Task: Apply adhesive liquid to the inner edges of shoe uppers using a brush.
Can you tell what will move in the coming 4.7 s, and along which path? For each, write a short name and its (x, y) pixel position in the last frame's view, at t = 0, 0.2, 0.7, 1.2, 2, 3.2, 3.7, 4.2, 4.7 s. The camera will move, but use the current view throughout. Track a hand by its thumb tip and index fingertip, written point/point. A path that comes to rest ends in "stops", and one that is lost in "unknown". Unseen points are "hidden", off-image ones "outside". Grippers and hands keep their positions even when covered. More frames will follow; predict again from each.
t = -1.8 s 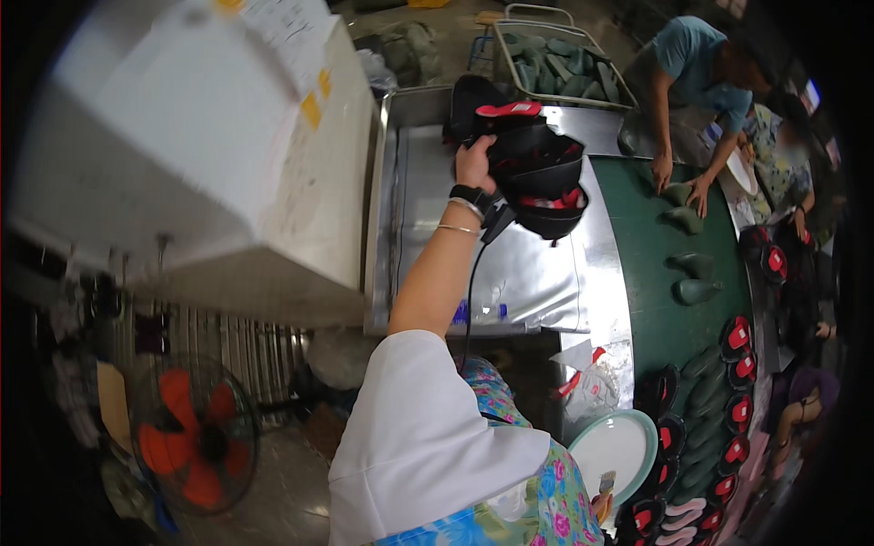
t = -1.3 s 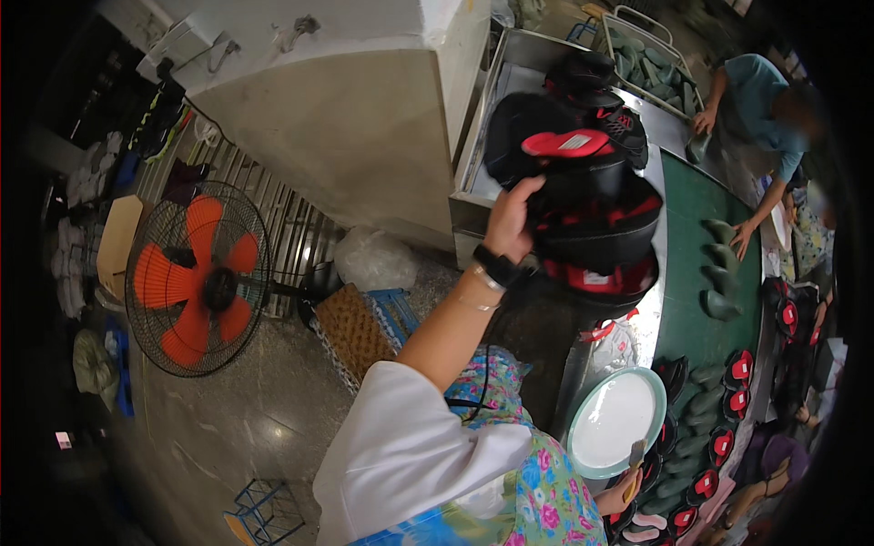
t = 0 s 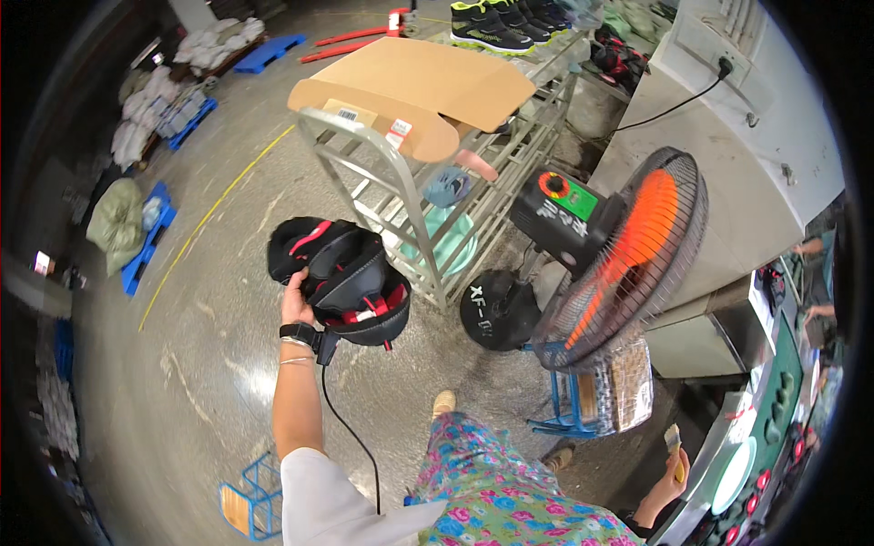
yellow-handled glue brush: (676, 452) (665, 462) (636, 489) (655, 493) (740, 496) (802, 379) (796, 387) (787, 409) (788, 395)
stack of black-and-red shoe uppers: (344, 280) (374, 264) (372, 235) (401, 199) hidden hidden hidden hidden hidden
stack of black-and-red shoe uppers: (786, 299) (786, 299) (786, 299) (786, 299) (786, 299) (768, 293) (767, 283) (768, 315) (755, 315)
left hand: (301, 269)/(309, 262) (345, 234)/(353, 235) (364, 199)/(372, 202) (370, 191)/(372, 191) (551, 423)/(546, 420) (764, 312)/(768, 309) (769, 304)/(770, 293) (761, 299)/(762, 292) (749, 274)/(758, 267)
right hand: (678, 458)/(680, 452) (665, 466)/(669, 460) (634, 491)/(640, 487) (651, 499)/(656, 497) (735, 502)/(741, 498) (801, 378)/(801, 379) (796, 385)/(795, 387) (788, 411)/(787, 412) (789, 398)/(789, 398)

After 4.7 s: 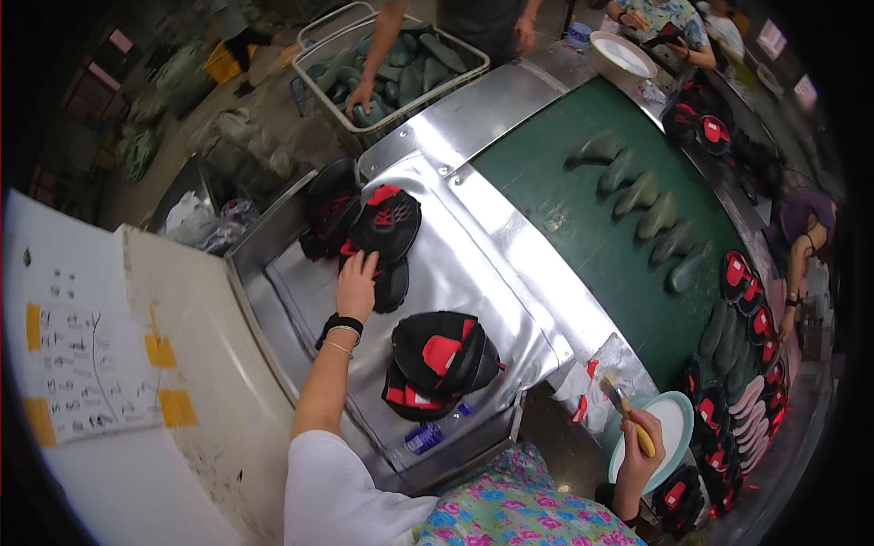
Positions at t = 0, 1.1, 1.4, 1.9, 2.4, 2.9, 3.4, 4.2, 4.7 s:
yellow-handled glue brush: (627, 412) (618, 420) (618, 419) (614, 424) (621, 419) (649, 423) (650, 409) (656, 530) outside
stack of black-and-red shoe uppers: (440, 362) (440, 362) (440, 362) (440, 362) (440, 362) (444, 368) (447, 368) outside outside
left hand: (372, 285)/(367, 252) (366, 335)/(383, 303) (372, 324)/(383, 296) (384, 307)/(390, 280) (325, 248)/(323, 230) (405, 349)/(388, 338) (428, 356)/(429, 343) (372, 537)/(342, 516) outside
right hand: (631, 422)/(634, 412) (617, 430)/(624, 419) (619, 430)/(624, 420) (617, 432)/(620, 424) (622, 430)/(626, 421) (651, 432)/(654, 421) (654, 417)/(655, 406) (627, 539)/(619, 531) outside

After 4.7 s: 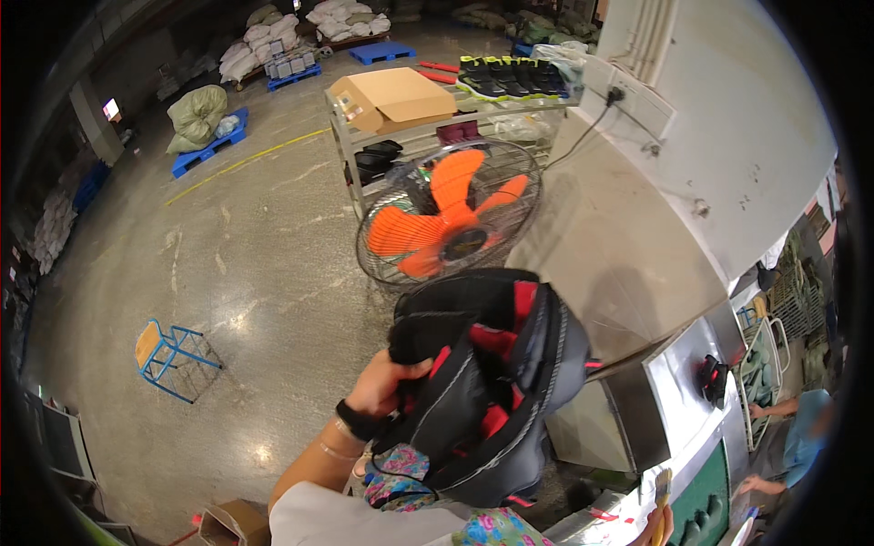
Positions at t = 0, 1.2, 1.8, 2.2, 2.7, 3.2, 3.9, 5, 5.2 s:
yellow-handled glue brush: (662, 500) hidden (294, 324) (274, 349) (301, 491) outside outside outside outside
stack of black-and-red shoe uppers: (481, 382) (347, 228) (354, 208) (399, 213) stops
small stack of black-and-red shoe uppers: (712, 379) (712, 379) (712, 379) (712, 379) (712, 379) (712, 379) (712, 379) (658, 373) (648, 370)
left hand: (432, 368)/(437, 346) (328, 217)/(332, 210) (447, 258)/(458, 256) (430, 343)/(444, 349) (391, 399)/(405, 403) (426, 379)/(434, 378) (694, 426)/(694, 422) (659, 376)/(662, 394) (658, 372)/(662, 387)

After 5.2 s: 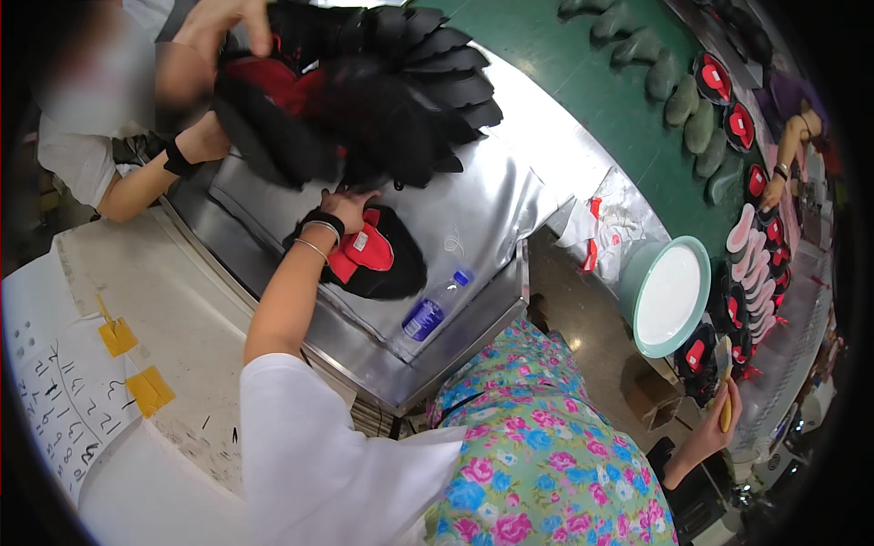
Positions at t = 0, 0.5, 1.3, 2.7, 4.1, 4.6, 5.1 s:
yellow-handled glue brush: (724, 386) (721, 405) (726, 400) (549, 511) (616, 503) (690, 454) (730, 407)
small stack of black-and-red shoe uppers: (363, 250) (435, 327) (544, 436) (429, 507) hidden hidden hidden
left hand: (359, 229)/(373, 195) (318, 250)/(303, 238) (533, 455)/(533, 450) (439, 515)/(437, 511) outside (521, 526)/(520, 516) (516, 315)/(502, 294)
right hand: (726, 390)/(731, 381) (718, 406)/(723, 404) (726, 386)/(727, 379) (549, 513)/(549, 511) (613, 505)/(617, 502) (694, 454)/(694, 451) (734, 399)/(740, 390)

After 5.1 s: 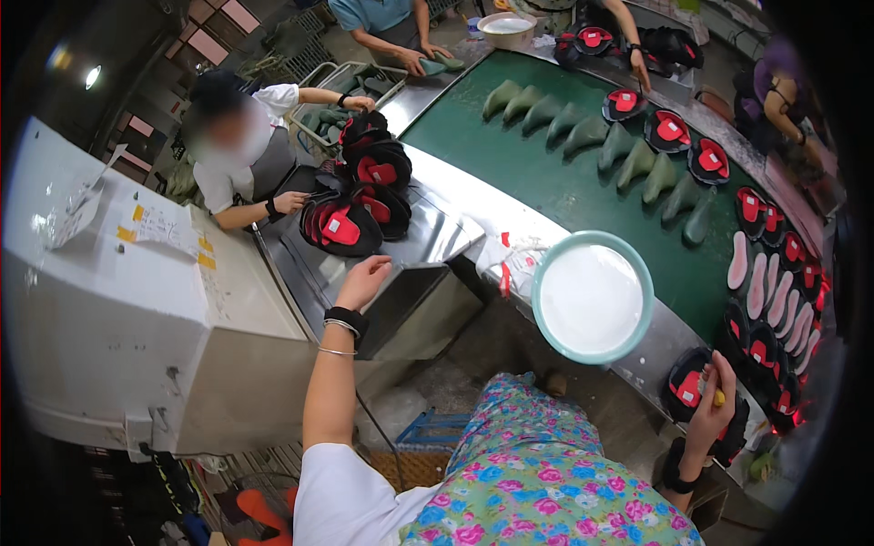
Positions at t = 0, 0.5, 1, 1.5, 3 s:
yellow-handled glue brush: (713, 389) (694, 350) (681, 336) (669, 393) (654, 446)
left hand: (387, 268)/(387, 263) (415, 243)/(418, 239) (434, 244)/(438, 241) (425, 282)/(419, 272) (408, 277)/(405, 270)
right hand: (714, 375)/(718, 357) (694, 335)/(699, 318) (675, 320)/(679, 301) (669, 375)/(672, 360) (660, 431)/(667, 417)

